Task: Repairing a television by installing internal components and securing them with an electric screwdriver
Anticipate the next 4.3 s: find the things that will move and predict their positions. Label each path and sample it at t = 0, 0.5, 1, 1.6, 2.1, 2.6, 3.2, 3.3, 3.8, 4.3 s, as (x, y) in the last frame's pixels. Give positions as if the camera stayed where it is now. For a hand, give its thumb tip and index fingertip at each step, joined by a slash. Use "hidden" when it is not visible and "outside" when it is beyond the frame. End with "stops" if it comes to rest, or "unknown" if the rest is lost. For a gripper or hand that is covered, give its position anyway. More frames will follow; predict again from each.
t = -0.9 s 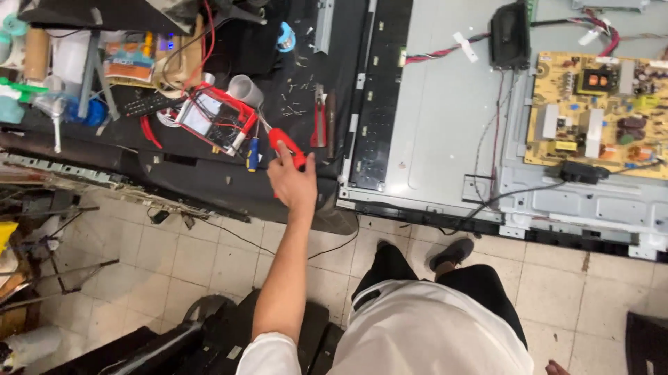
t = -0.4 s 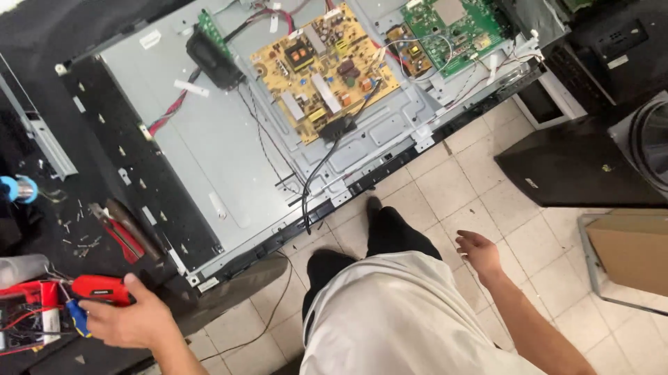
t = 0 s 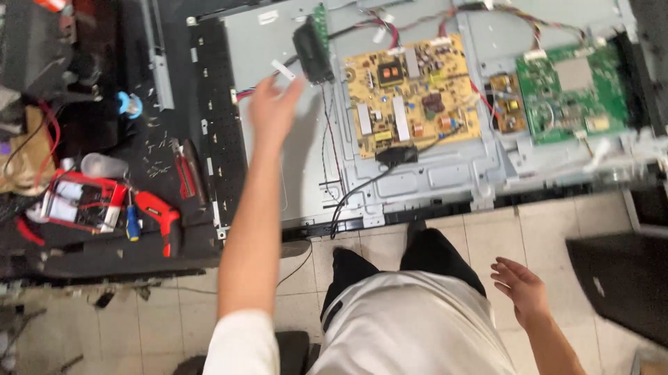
black TV speaker: (311, 52) (271, 76) (290, 236) (268, 237) (276, 236) (273, 237) (266, 238) stops
left hand: (297, 82)/(271, 82) (279, 84)/(276, 85) (276, 244)/(285, 228) (264, 242)/(271, 229) (269, 242)/(277, 232) (282, 249)/(275, 234) (257, 247)/(273, 249) (260, 244)/(273, 250) (252, 242)/(261, 264) (237, 247)/(243, 271)
right hand: (501, 267)/(498, 262) (560, 257)/(556, 257) (506, 237)/(503, 231) (351, 241)/(353, 239) (313, 240)/(314, 229) (312, 235)/(310, 229) (339, 243)/(337, 233) (354, 243)/(352, 235) (396, 247)/(395, 240) (428, 241)/(421, 228)

